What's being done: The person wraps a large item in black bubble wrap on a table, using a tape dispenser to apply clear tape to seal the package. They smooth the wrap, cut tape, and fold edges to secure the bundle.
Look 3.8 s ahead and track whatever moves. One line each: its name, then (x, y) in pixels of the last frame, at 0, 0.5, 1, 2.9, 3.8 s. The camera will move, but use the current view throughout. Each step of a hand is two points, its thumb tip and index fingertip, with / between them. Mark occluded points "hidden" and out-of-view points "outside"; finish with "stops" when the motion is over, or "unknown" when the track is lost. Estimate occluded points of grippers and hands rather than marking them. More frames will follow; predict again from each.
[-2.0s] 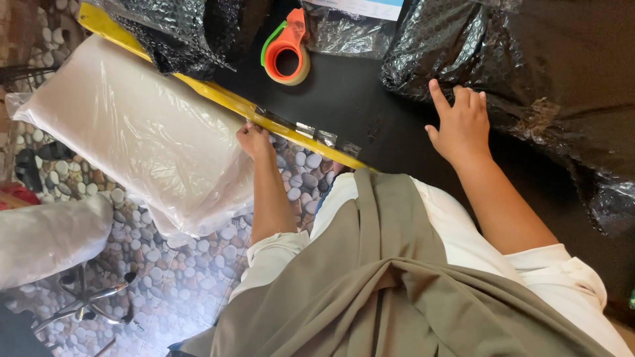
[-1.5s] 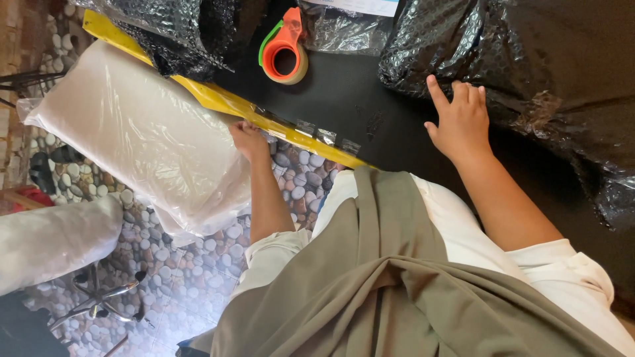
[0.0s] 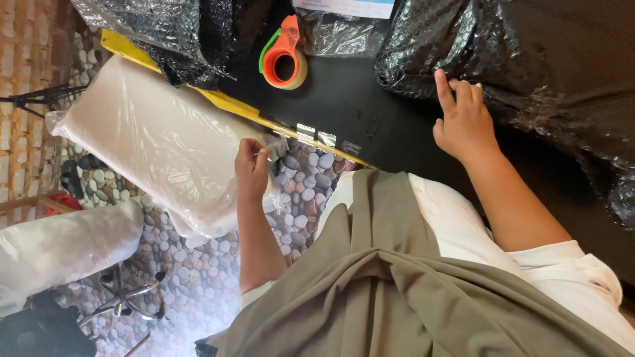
large package in black bubble wrap: (521, 67) (521, 67) (521, 67) (529, 1) (512, 5)
strip of clear tape: (275, 149) (437, 114) (450, 78) hidden hidden
left hand: (263, 148)/(259, 149) (427, 110)/(431, 96) (437, 88)/(446, 59) unknown
right hand: (440, 122)/(439, 74) (468, 111)/(489, 55) (449, 98)/(461, 71) (603, 204)/(626, 190) (583, 211)/(604, 191)

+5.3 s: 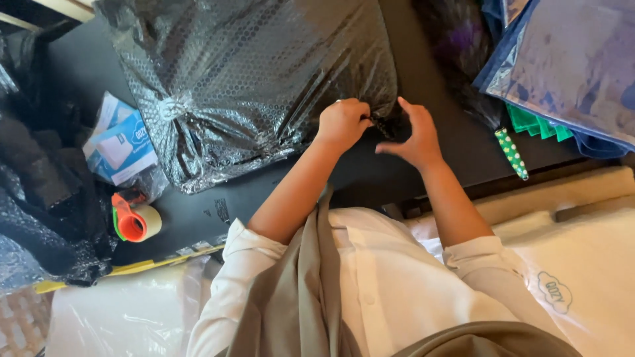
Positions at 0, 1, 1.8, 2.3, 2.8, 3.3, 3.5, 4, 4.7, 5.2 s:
large package in black bubble wrap: (253, 74) hidden hidden (275, 115) (284, 114) (266, 110) (256, 105) (241, 85) stops
strip of clear tape: hidden (196, 248) (174, 254) (169, 258) (165, 274) (204, 238) (306, 190) (366, 156) (367, 147) (364, 144)
left hand: (367, 122)/(364, 118) (180, 275)/(179, 273) (170, 261)/(170, 260) (167, 267)/(169, 267) (163, 282)/(166, 281) (198, 232)/(192, 233) (308, 207)/(305, 200) (369, 167)/(363, 162) (371, 162)/(366, 151) (361, 153)/(358, 150)

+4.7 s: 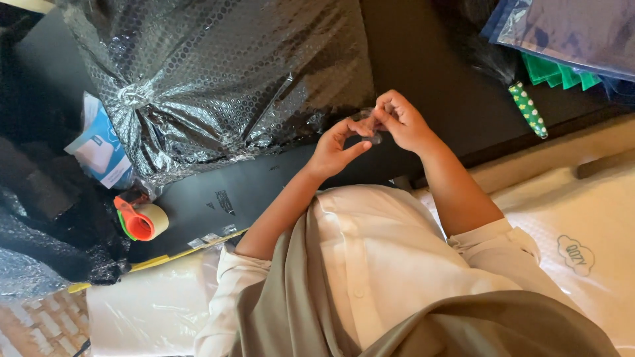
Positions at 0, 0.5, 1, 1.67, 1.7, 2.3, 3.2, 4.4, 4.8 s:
large package in black bubble wrap: (223, 74) (225, 75) (225, 73) (223, 71) (223, 71) (228, 81) (256, 49) (223, 111) (224, 103)
strip of clear tape: (367, 126) (364, 123) (358, 118) (357, 109) (357, 107) (357, 100) hidden hidden hidden
left hand: (372, 145)/(366, 134) (361, 135)/(358, 131) (354, 130)/(346, 130) (346, 125)/(356, 113) (349, 125)/(355, 112) (351, 128)/(351, 111) (199, 116)/(178, 122) (153, 140)/(129, 139) (285, 188)/(289, 170)
right hand: (373, 111)/(373, 108) (374, 105)/(377, 102) (371, 101)/(373, 101) (351, 95)/(372, 89) (349, 94)/(374, 88) (352, 77)/(375, 58) (327, 94)/(336, 63) (247, 230)/(244, 200) (353, 130)/(359, 89)

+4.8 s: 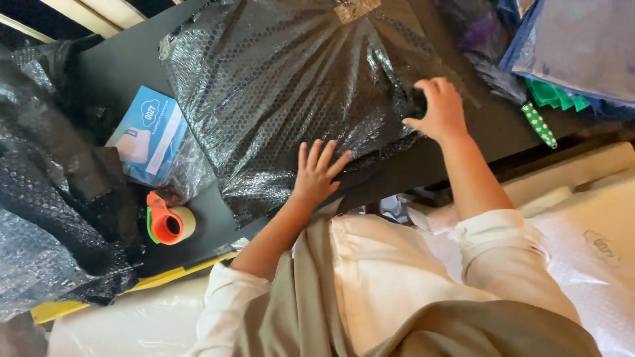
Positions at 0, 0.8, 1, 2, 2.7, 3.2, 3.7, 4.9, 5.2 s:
large package in black bubble wrap: (298, 94) (312, 79) (311, 84) (298, 84) (301, 77) (305, 81) (308, 84) stops
left hand: (333, 184)/(351, 154) (307, 125)/(307, 118) (310, 121)/(306, 113) (344, 149)/(345, 144) (341, 149)/(336, 144) (357, 140)/(358, 139) (366, 157)/(361, 137) (329, 162)/(327, 143) (333, 164)/(326, 145)
right hand: (408, 123)/(417, 87) (383, 148)/(368, 130) (380, 169)/(345, 141) (318, 99)/(326, 94) (363, 80)/(361, 72) (372, 97)/(371, 61) (395, 100)/(399, 95) (347, 116)/(346, 116) (345, 113)/(345, 113)

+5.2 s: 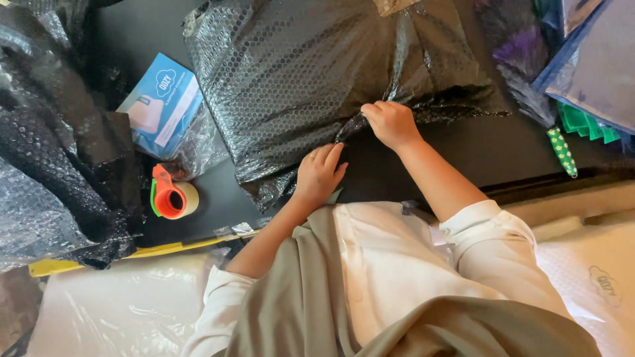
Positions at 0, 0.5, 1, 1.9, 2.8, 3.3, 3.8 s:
large package in black bubble wrap: (332, 79) (329, 76) (327, 80) (307, 109) (319, 119) (334, 104) (327, 80)
strip of clear tape: hidden hidden hidden (226, 238) (217, 289) (297, 201) (336, 118)
left hand: (345, 162)/(342, 143) (339, 131)/(345, 123) (278, 144)/(276, 135) (220, 239)/(222, 239) (211, 301)/(212, 300) (286, 192)/(284, 191) (331, 108)/(326, 106)
right hand: (366, 112)/(365, 112) (356, 139)/(356, 139) (338, 147)/(328, 114) (326, 159)/(328, 116) (342, 142)/(332, 119) (369, 125)/(344, 91) (358, 127)/(345, 90)

